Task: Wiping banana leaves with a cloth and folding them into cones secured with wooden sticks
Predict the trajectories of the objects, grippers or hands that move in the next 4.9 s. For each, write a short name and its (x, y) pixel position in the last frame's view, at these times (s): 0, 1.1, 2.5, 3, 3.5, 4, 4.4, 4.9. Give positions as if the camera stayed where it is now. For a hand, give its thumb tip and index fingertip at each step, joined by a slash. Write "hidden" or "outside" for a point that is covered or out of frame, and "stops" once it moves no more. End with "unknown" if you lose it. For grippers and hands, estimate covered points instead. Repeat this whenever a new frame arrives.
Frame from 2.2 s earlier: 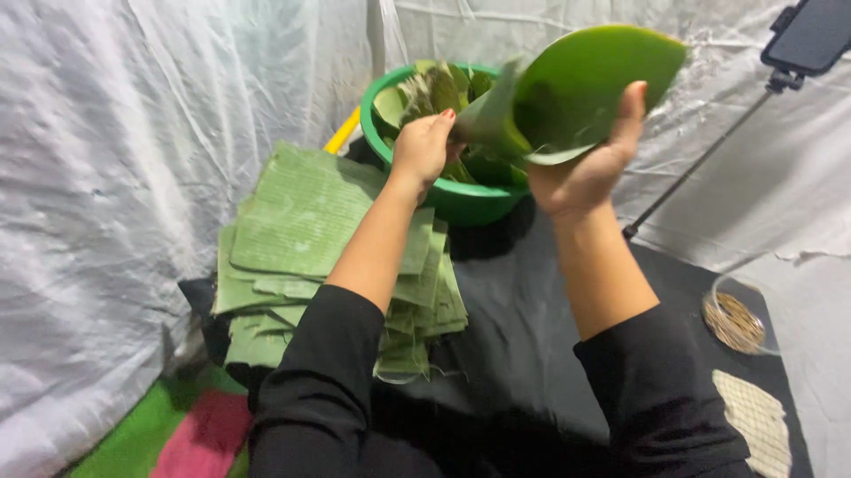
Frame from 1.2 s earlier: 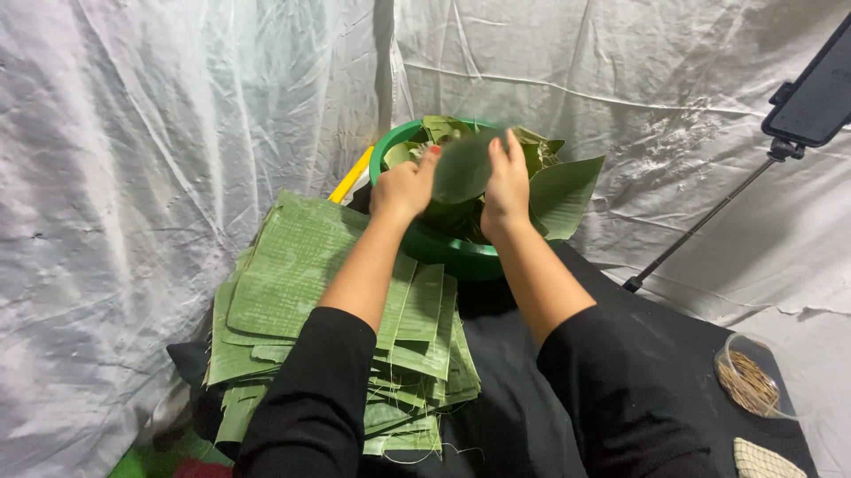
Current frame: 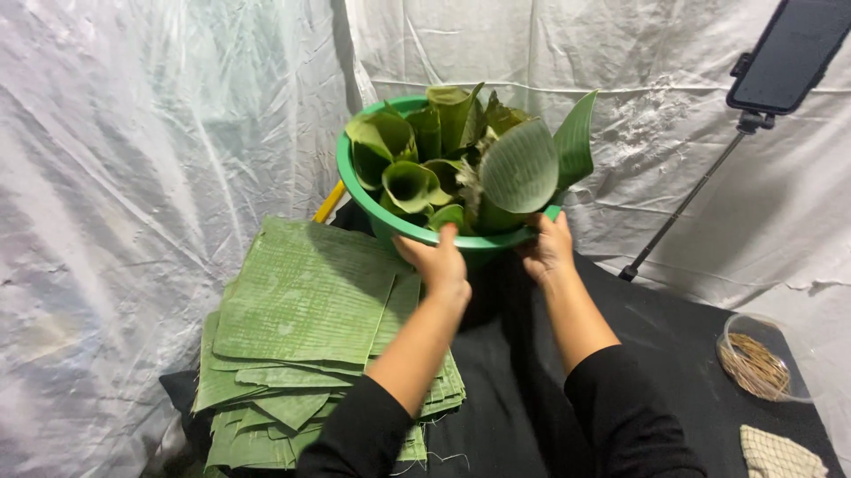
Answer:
rolled banana leaf cone: (515, 179) (550, 170) stops
green plastic basin of leaf cones: (452, 183) (466, 215) stops
flat rectangular banana leaf sheet: (308, 295) (308, 295) (325, 278) (349, 325) (557, 367) (619, 396) (623, 397) (629, 395)
cream checkered cloth: (785, 455) (785, 455) (785, 455) (785, 455) (785, 455) (785, 455) outside (762, 435)
left hand: (454, 225)/(390, 223) (478, 261)/(443, 259) (259, 300)/(235, 299) (276, 355)/(261, 336) (464, 383)/(457, 346) (545, 395)/(527, 372) (539, 383)/(524, 344) (552, 394)/(557, 380)
right hand: (525, 214)/(541, 201) (585, 219)/(563, 213) (377, 330)/(378, 305) (448, 363)/(450, 333) (624, 423)/(629, 397) (695, 456)/(691, 432) (724, 458)/(767, 440) (725, 407)/(739, 394)

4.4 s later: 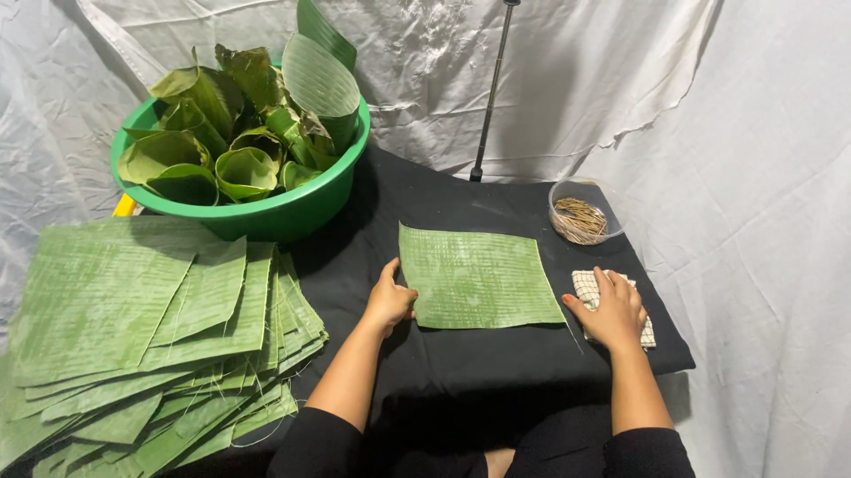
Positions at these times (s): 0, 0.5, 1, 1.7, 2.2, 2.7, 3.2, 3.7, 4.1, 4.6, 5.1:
cream checkered cloth: (612, 307) (576, 267) (474, 305) (521, 273) (536, 272) (459, 262) (534, 249) (489, 268) (513, 271) (514, 296) (475, 307)
left hand: (415, 294)/(397, 267) (426, 300)/(429, 286) (427, 311)/(432, 295) (426, 310)/(431, 295) (424, 306)/(429, 299) (423, 308)/(425, 304) stops
right hand: (568, 297)/(596, 272) (552, 257)/(559, 242) (440, 308)/(437, 277) (491, 265)/(487, 256) (508, 260)/(507, 244) (432, 256)/(429, 235) (507, 236)/(506, 223) (460, 260)/(463, 241) (490, 253)/(489, 242) (488, 286)/(485, 267) (449, 297)/(440, 276)

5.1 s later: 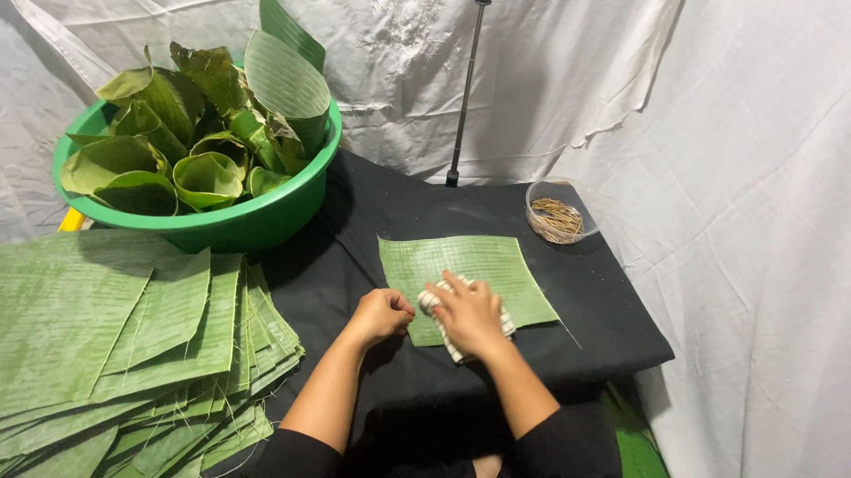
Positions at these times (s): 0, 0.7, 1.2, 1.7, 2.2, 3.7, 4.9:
cream checkered cloth: (464, 316) (512, 296) (474, 307) (470, 304) (403, 304) (464, 271) (402, 298)
left hand: (410, 320)/(411, 315) (410, 322)/(411, 317) (409, 321)/(411, 316) (512, 317)/(494, 285) (431, 305)/(419, 285) (497, 275)/(478, 252) (421, 303)/(412, 277)
right hand: (437, 306)/(427, 285) (489, 278)/(485, 260) (535, 296)/(540, 284) (535, 301)/(532, 289) stops

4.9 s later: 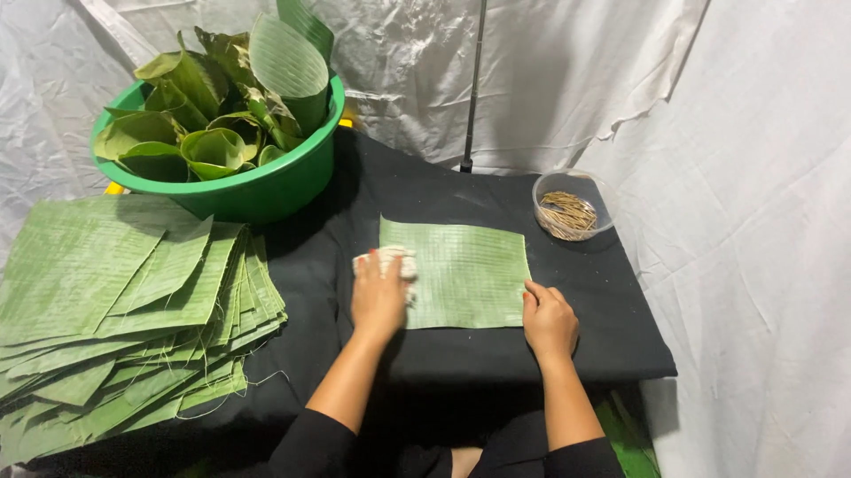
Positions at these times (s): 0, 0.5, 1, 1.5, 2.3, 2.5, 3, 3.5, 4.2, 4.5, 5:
flat rectangular banana leaf sheet: (452, 275) (452, 273) (456, 272) (456, 275) (451, 274) (450, 276) (461, 292) (460, 286) (449, 282) stops
cream checkered cloth: (386, 279) (467, 298) (395, 287) (294, 278) (281, 284) (281, 284) (281, 284) (281, 284) (281, 284) (282, 280) (289, 277)
left hand: (403, 285)/(398, 259) (496, 318)/(479, 279) (408, 292)/(404, 271) (314, 277)/(313, 259) (391, 308)/(397, 302) (389, 302)/(393, 301) (373, 267)/(377, 265) (396, 229)/(401, 223) (391, 245)/(387, 224) (333, 279)/(325, 266) (312, 282)/(296, 265)
right hand: (528, 296)/(527, 285) (524, 296)/(525, 287) (527, 295)/(526, 285) (527, 296)/(524, 289) (529, 328)/(526, 308) (534, 322)/(528, 311) (568, 293)/(567, 288) (539, 235)/(542, 231) (512, 285)/(510, 274) (503, 294)/(511, 270) (507, 296)/(511, 273)

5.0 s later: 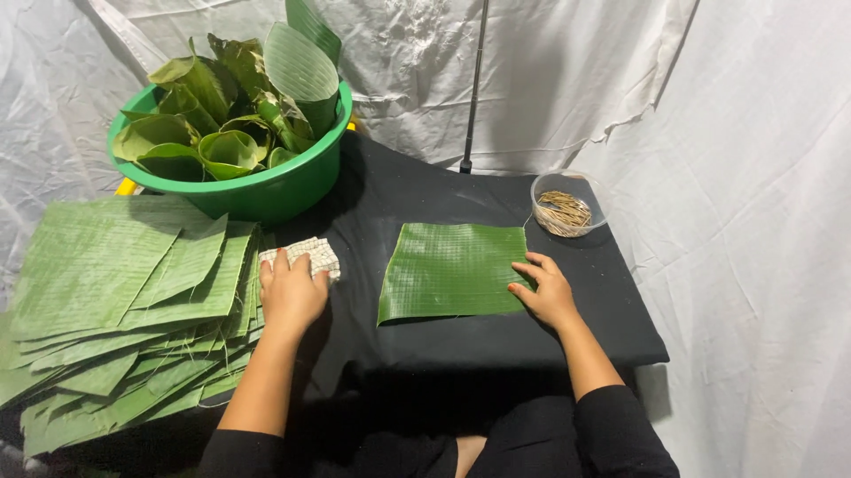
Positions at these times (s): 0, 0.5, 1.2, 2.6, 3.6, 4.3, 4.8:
cream checkered cloth: (300, 271) (301, 271) (463, 283) (463, 268) (458, 243) (430, 243) (420, 272)
left hand: (323, 276)/(306, 260) (307, 278)/(307, 263) (474, 284)/(468, 267) (498, 285)/(487, 261) (482, 256)/(476, 237) (447, 252)/(443, 236) (449, 288)/(434, 263)

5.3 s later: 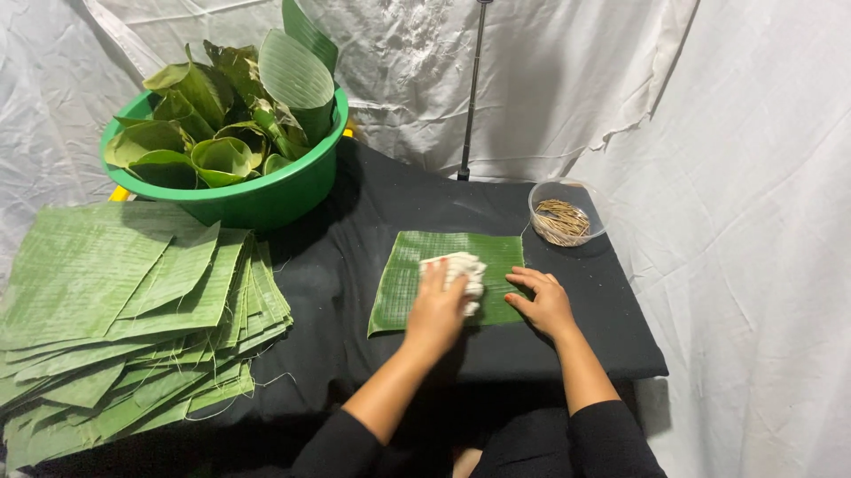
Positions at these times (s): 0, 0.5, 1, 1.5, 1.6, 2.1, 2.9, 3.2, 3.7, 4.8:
cream checkered cloth: (452, 283) (408, 282) (445, 303) (446, 300) (447, 301) (525, 294) (512, 265) (449, 256) (506, 260) (593, 315)
left hand: (469, 297)/(466, 276) (430, 295)/(419, 271) (468, 308)/(454, 266) (396, 286)/(392, 263) (395, 287)/(391, 263) (394, 288)/(390, 264) (395, 289)/(392, 266) (393, 290)/(390, 267) (395, 290)/(390, 266) (407, 325)/(409, 287)
right hand: (506, 297)/(506, 277) (506, 298)/(506, 278) (504, 298)/(503, 278) (419, 299)/(429, 268) (406, 308)/(416, 274) (502, 284)/(495, 274) (487, 255)/(483, 244) (424, 253)/(419, 234) (487, 248)/(484, 236) (569, 309)/(567, 292)

